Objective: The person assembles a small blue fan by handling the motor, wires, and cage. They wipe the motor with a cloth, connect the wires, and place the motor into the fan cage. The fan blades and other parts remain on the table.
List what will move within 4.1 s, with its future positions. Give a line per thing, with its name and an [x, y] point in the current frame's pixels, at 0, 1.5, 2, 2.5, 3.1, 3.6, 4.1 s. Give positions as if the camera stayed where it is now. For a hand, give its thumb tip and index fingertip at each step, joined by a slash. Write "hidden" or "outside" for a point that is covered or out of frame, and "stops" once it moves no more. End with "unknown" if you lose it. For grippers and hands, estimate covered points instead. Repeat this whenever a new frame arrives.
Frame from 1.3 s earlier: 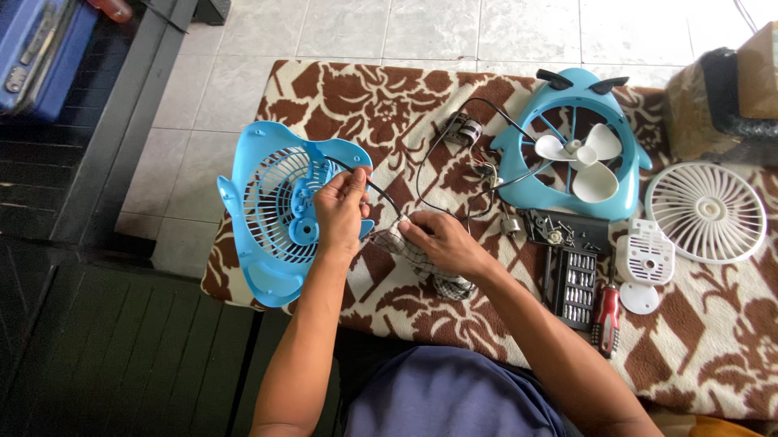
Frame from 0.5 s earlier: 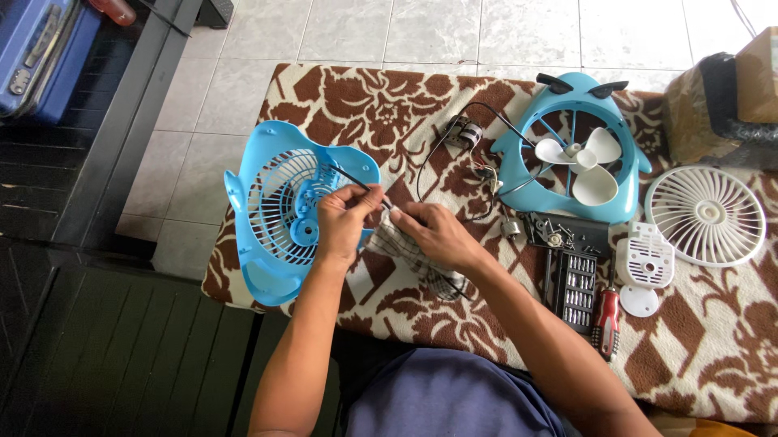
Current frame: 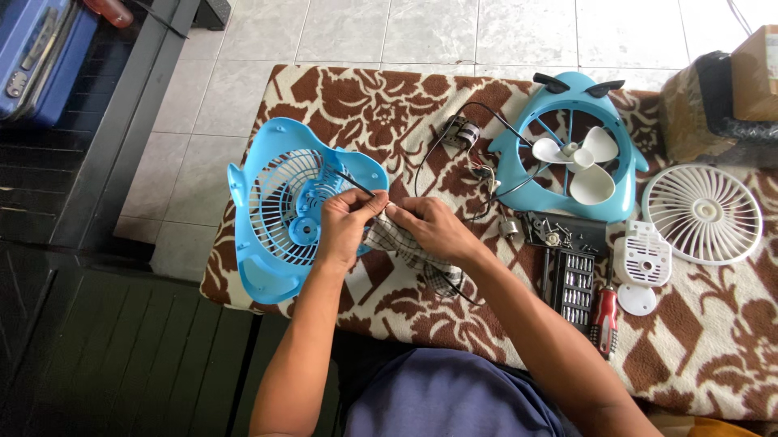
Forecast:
checkered cloth: [405, 246] [411, 251] [424, 268] [448, 293] [441, 279] [433, 247] [452, 269]
black power cord: [384, 204] [385, 206] [395, 221] [404, 229] [402, 219] [406, 196] [410, 212]
left hand: [384, 195]/[384, 200] [379, 194]/[378, 194] [391, 208]/[391, 210] [380, 195]/[382, 198] [375, 188]/[380, 194] [401, 189]/[406, 196] [379, 187]/[382, 190]
right hand: [387, 207]/[393, 227] [394, 217]/[400, 236] [402, 231]/[407, 251] [432, 261]/[440, 283] [420, 240]/[432, 264] [410, 206]/[419, 216] [438, 231]/[441, 248]

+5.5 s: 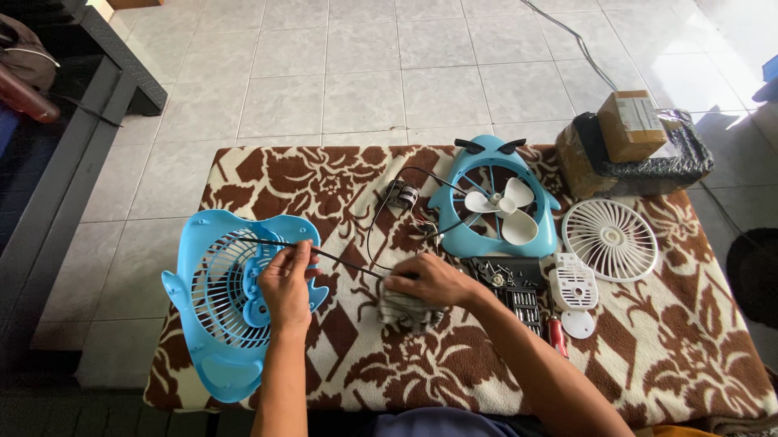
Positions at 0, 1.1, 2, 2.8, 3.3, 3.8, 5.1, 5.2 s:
checkered cloth: [407, 308] [409, 306] [385, 299] [379, 301] [381, 296] [390, 303] [378, 302] [382, 305]
black power cord: [350, 265] [370, 263] [358, 261] [353, 262] [353, 256] [352, 261] [341, 261] [341, 264]
left hand: [304, 244]/[311, 244] [350, 254]/[357, 257] [353, 255]/[360, 259] [350, 255]/[356, 260] [345, 252]/[357, 250] [331, 246]/[345, 244] [323, 241]/[329, 239] [311, 237]/[316, 233]
right hand: [388, 282]/[389, 286] [386, 277]/[389, 282] [364, 269]/[374, 277] [359, 266]/[364, 276] [357, 262]/[369, 277] [368, 270]/[374, 282] [350, 271]/[369, 285] [363, 279]/[366, 291]

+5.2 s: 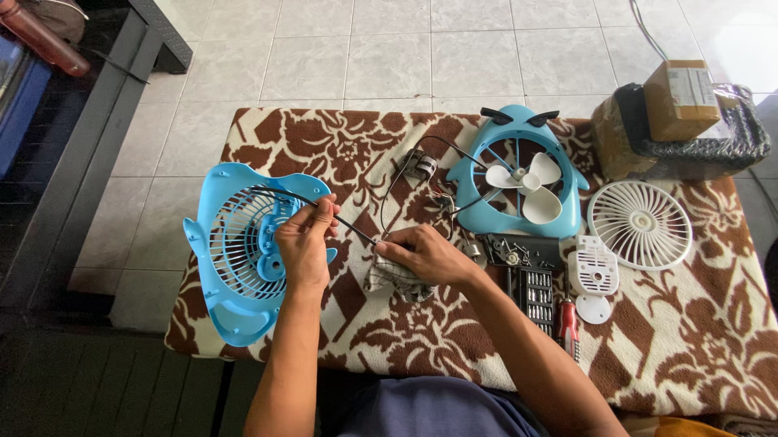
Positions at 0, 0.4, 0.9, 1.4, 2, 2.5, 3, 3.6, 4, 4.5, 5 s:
black power cord: [357, 232] [362, 228] [363, 234] [373, 239] [361, 236] [361, 233] [364, 223] [372, 234] [373, 237] [377, 239] [369, 236]
left hand: [328, 203]/[334, 200] [356, 217]/[362, 215] [348, 215]/[355, 212] [344, 214]/[353, 217] [317, 205]/[324, 207] [340, 213]/[348, 210] [334, 214]/[343, 216] [369, 227]/[373, 219] [356, 222]/[368, 228] [361, 223]/[371, 221] [341, 215]/[352, 213]
right hand: [379, 249]/[381, 261] [370, 236]/[376, 251] [371, 244]/[390, 262] [393, 255]/[399, 271] [390, 258]/[401, 278] [373, 244]/[397, 263] [384, 242]/[404, 262] [380, 241]/[393, 257] [385, 246]/[400, 264] [388, 248]/[406, 267] [389, 255]/[403, 272]

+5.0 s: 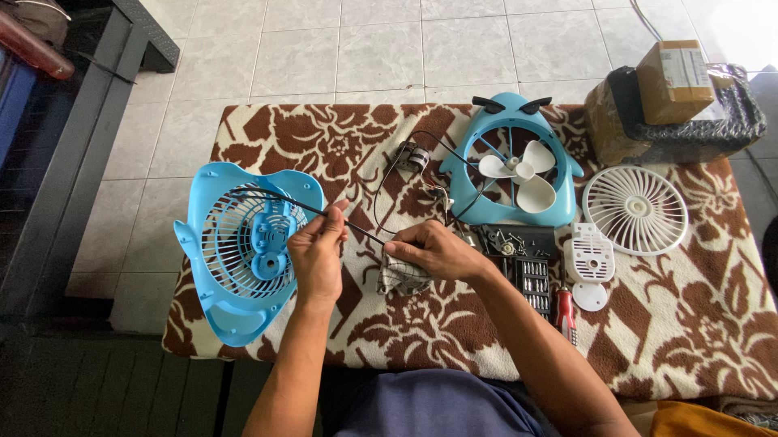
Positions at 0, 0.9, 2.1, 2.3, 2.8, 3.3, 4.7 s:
checkered cloth: [404, 273] [396, 270] [408, 278] [397, 276] [416, 280] [409, 266] [418, 263]
black power cord: [365, 232] [374, 236] [378, 242] [371, 241] [359, 235] [369, 240] [357, 247]
left hand: [336, 211]/[347, 209] [370, 227]/[381, 231] [365, 228]/[372, 226] [367, 231]/[376, 228] [300, 202]/[316, 196] [340, 222]/[344, 217] [374, 239]/[371, 230]
right hand: [386, 250]/[400, 268] [379, 242]/[399, 260] [393, 253]/[405, 272] [375, 245]/[399, 265] [408, 263]/[433, 279] [395, 258]/[406, 270] [462, 233]/[433, 229]

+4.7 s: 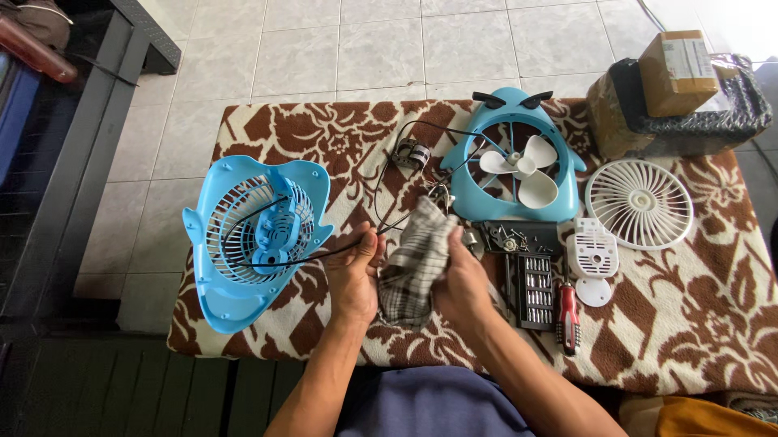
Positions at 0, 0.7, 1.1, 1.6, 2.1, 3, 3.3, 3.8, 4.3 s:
checkered cloth: [416, 260] [401, 264] [415, 244] [412, 245] [401, 258] [401, 261] [413, 250] [405, 267] [398, 273]
black power cord: [355, 245] [361, 252] [384, 254] [393, 246] [384, 248] [383, 246] [397, 249] [384, 254] [373, 257]
left hand: [371, 237]/[368, 228] [382, 245]/[386, 239] [378, 252]/[383, 249] [388, 239]/[380, 232] [392, 239]/[395, 242] [390, 247]/[388, 252] [393, 263]/[394, 278] [391, 263]/[393, 277] [386, 259]/[389, 258]
right hand: [459, 229]/[430, 226] [419, 227]/[401, 230] [439, 202]/[423, 201] [434, 200]/[422, 203] [414, 215]/[403, 224] [406, 226]/[398, 233] [420, 203]/[413, 214] [401, 222]/[398, 236] [390, 235]/[386, 245]

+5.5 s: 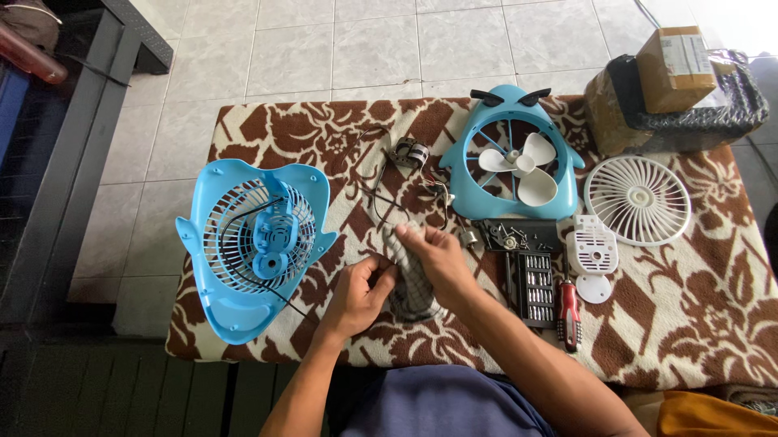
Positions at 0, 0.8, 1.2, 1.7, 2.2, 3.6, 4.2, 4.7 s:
checkered cloth: [411, 272] [414, 259] [417, 254] [418, 261] [412, 259] [410, 273] [414, 277] [423, 268]
black power cord: [389, 266] [393, 311] [389, 326] [382, 309] [381, 319] [373, 323] [381, 324] [393, 329]
left hand: [396, 271]/[395, 277] [408, 281]/[399, 284] [411, 305]/[401, 300] [409, 288]/[401, 286] [402, 280]/[402, 295] [399, 270]/[395, 283] [408, 271]/[400, 286] [416, 291]/[406, 311]
right hand: [404, 228]/[402, 242] [407, 214]/[411, 225] [414, 203]/[414, 218] [421, 209]/[415, 219] [410, 213]/[400, 224] [414, 233]/[404, 246] [417, 234]/[411, 248] [429, 220]/[420, 232]

